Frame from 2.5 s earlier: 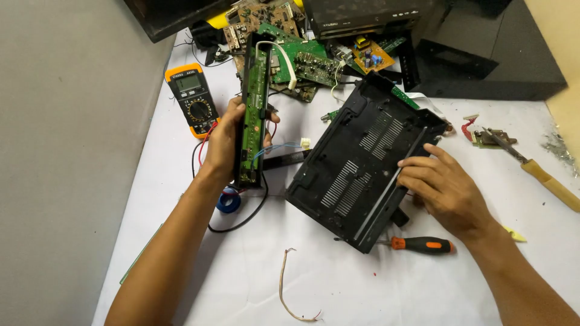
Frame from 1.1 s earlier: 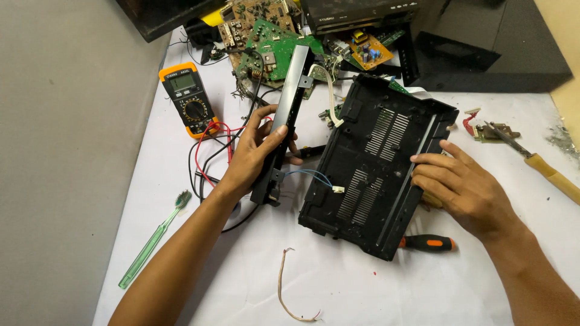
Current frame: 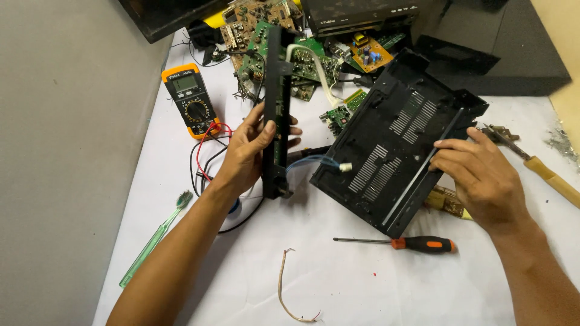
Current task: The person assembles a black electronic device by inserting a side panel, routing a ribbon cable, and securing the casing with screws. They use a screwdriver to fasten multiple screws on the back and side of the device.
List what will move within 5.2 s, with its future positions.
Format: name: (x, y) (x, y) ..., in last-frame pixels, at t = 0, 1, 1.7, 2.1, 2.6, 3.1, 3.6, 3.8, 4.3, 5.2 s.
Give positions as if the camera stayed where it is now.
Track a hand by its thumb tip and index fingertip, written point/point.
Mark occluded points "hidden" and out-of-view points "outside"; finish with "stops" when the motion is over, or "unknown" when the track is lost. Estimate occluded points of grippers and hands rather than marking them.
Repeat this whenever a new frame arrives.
long black front panel: (276, 113) (281, 126) (300, 137) (308, 141) (307, 141) (310, 142) (307, 144) (309, 145) (312, 150) (312, 154)
black vented device casing: (399, 145) (362, 179) (368, 170) (368, 169) (369, 168) (368, 171) (368, 172) (365, 173) (360, 176) (355, 178)
white ribbon cable: (318, 66) (312, 173) (314, 199) (317, 211) (319, 210) (319, 213) stops
left hand: (273, 126)/(281, 103) (287, 146)/(288, 110) (294, 150)/(305, 136) (302, 158)/(311, 141) (301, 157)/(310, 138) (303, 159)/(312, 140) (299, 156)/(309, 135) (303, 156)/(306, 121) (307, 156)/(310, 125) (308, 159)/(313, 131)
right hand: (453, 153)/(436, 162) (420, 180)/(410, 189) (413, 180)/(409, 180) (408, 185)/(404, 181) (411, 182)/(406, 182) (410, 183)/(403, 181) (409, 184)/(404, 180) (409, 183)/(403, 180) (414, 178)/(399, 180) (349, 228)/(342, 200)

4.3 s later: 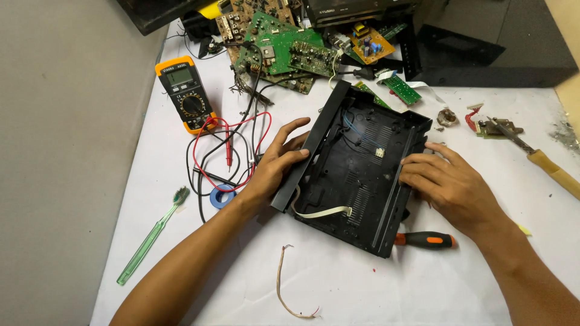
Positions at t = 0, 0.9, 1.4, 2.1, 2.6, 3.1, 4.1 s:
white ribbon cable: (319, 214) (318, 212) (320, 212) (321, 221) (316, 219) (313, 224) (310, 228)
left hand: (307, 153)/(309, 120) (308, 155)/(313, 126) (308, 152)/(312, 125) (311, 154)/(316, 121) (307, 152)/(317, 120) (313, 157)/(321, 125) (308, 154)/(322, 127)
right hand: (417, 174)/(401, 176) (350, 226)/(343, 198) (340, 217)/(337, 208) (344, 224)/(350, 230) (338, 227)/(342, 224) (328, 229)/(331, 225) (331, 236)/(316, 241)

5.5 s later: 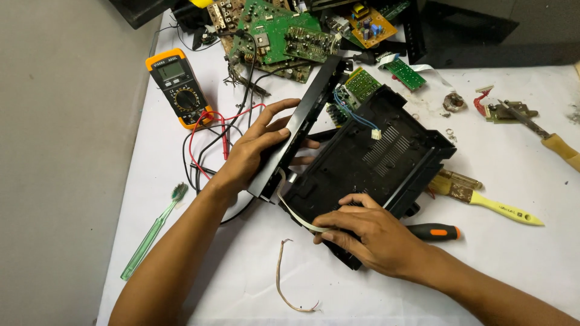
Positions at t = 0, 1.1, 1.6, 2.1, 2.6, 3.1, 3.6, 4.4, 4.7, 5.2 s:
long black front panel: (296, 128) (307, 125) (314, 130) (313, 134) (313, 134) (310, 132) (309, 136) (307, 143) (303, 139) (312, 141)
white ribbon cable: (304, 222) (314, 212) (311, 213) (311, 214) (309, 218) (306, 221) (307, 220) (306, 224) stops
left hand: (290, 131)/(300, 103) (298, 134)/(310, 101) (305, 140)/(318, 106) (307, 144)/(318, 112) (307, 145)/(319, 112) (306, 143)/(316, 102) (307, 152)/(317, 110) (307, 152)/(314, 115) (304, 147)/(310, 112) (309, 152)/(316, 114)
right hand: (325, 237)/(311, 224) (341, 230)/(334, 233) (334, 232)/(329, 233) (337, 235)/(331, 232) (332, 240)/(328, 228) (329, 246)/(322, 232) (331, 240)/(327, 231) stops

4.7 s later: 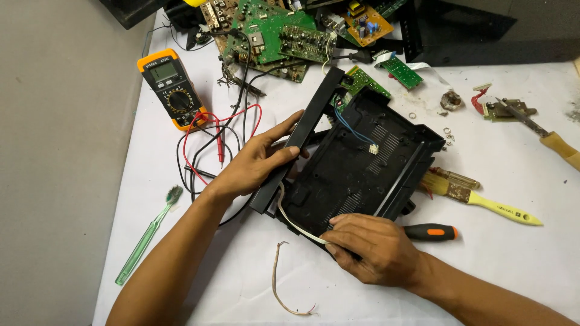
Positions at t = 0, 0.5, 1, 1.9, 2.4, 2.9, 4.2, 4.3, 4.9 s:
long black front panel: (297, 140) (306, 142) (310, 143) (294, 126) (306, 141) (310, 147) (307, 156) (306, 155) (281, 138)
black vented device casing: (359, 172) (360, 168) (361, 169) (353, 145) (372, 150) (375, 153) (366, 161) (366, 161) (340, 127)
white ribbon cable: (297, 228) (297, 227) (299, 229) (313, 208) (340, 219) (346, 225) (345, 221) (344, 219) (336, 198)
left hand: (298, 149)/(304, 113) (303, 154)/(310, 115) (311, 159)/(317, 117) (311, 155)/(295, 95) (302, 146)/(299, 111) (310, 153)/(302, 112) (309, 146)/(318, 146) (310, 149)/(320, 144) (289, 139)/(283, 120)
right hand: (329, 246)/(326, 237) (326, 245)/(324, 236) (324, 248)/(321, 241) (424, 161)/(454, 122) (407, 166)/(438, 110) (407, 164)/(442, 106) (421, 161)/(424, 119) (423, 157)/(425, 120) (408, 176)/(404, 129)

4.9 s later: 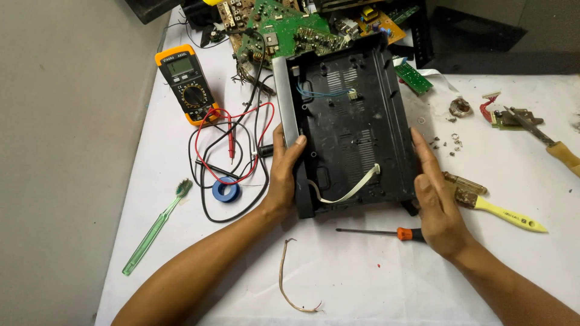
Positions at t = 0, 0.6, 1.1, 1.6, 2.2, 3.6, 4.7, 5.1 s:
black vented device casing: (352, 129) (345, 117) (343, 118) (342, 119) (344, 121) stops
left hand: (302, 138)/(295, 119) (293, 139)/(296, 118) (314, 152)/(300, 111) (312, 148)/(297, 108) (313, 148)/(301, 113) (310, 148)/(302, 121) stops
right hand: (421, 178)/(417, 133) (397, 190)/(408, 142) (395, 191)/(410, 144) (390, 191)/(407, 143) (394, 183)/(393, 154) (370, 204)/(378, 170) (375, 209)/(393, 167) (377, 210)/(396, 166)

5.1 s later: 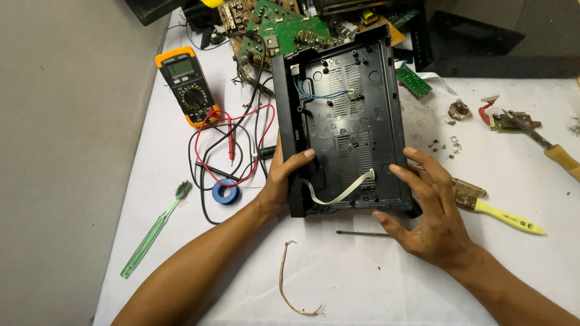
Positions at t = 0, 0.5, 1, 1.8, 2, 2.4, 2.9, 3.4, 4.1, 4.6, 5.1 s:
long black front panel: (289, 136) (288, 136) (289, 136) (288, 134) (285, 133) (286, 132) (226, 113) (328, 189) (307, 162) (291, 158) (288, 163)
black vented device casing: (347, 123) (345, 123) (349, 125) (349, 127) (344, 122) (342, 121) (286, 55) (355, 146) (350, 128) (340, 136) (332, 144)
white ribbon cable: (339, 199) (337, 198) (339, 199) (335, 195) (333, 195) (336, 193) (304, 110) hidden hidden hidden hidden
left hand: (309, 152)/(304, 125) (308, 152)/(303, 125) (307, 150)/(309, 130) (301, 149)/(304, 139) (300, 148)/(299, 121) (314, 151)/(290, 105) (286, 135)/(231, 119) (327, 156)/(359, 179) (291, 140)/(288, 130) (317, 148)/(299, 127) (315, 155)/(297, 134)
right hand: (377, 212)/(396, 168) (377, 211)/(394, 167) (377, 216)/(395, 173) (376, 217)/(389, 176) (375, 208)/(383, 168) (377, 200)/(383, 161) (391, 196)/(398, 158) (411, 181)/(400, 155) (389, 194)/(388, 156) (367, 223)/(361, 191) (469, 151)/(466, 148)

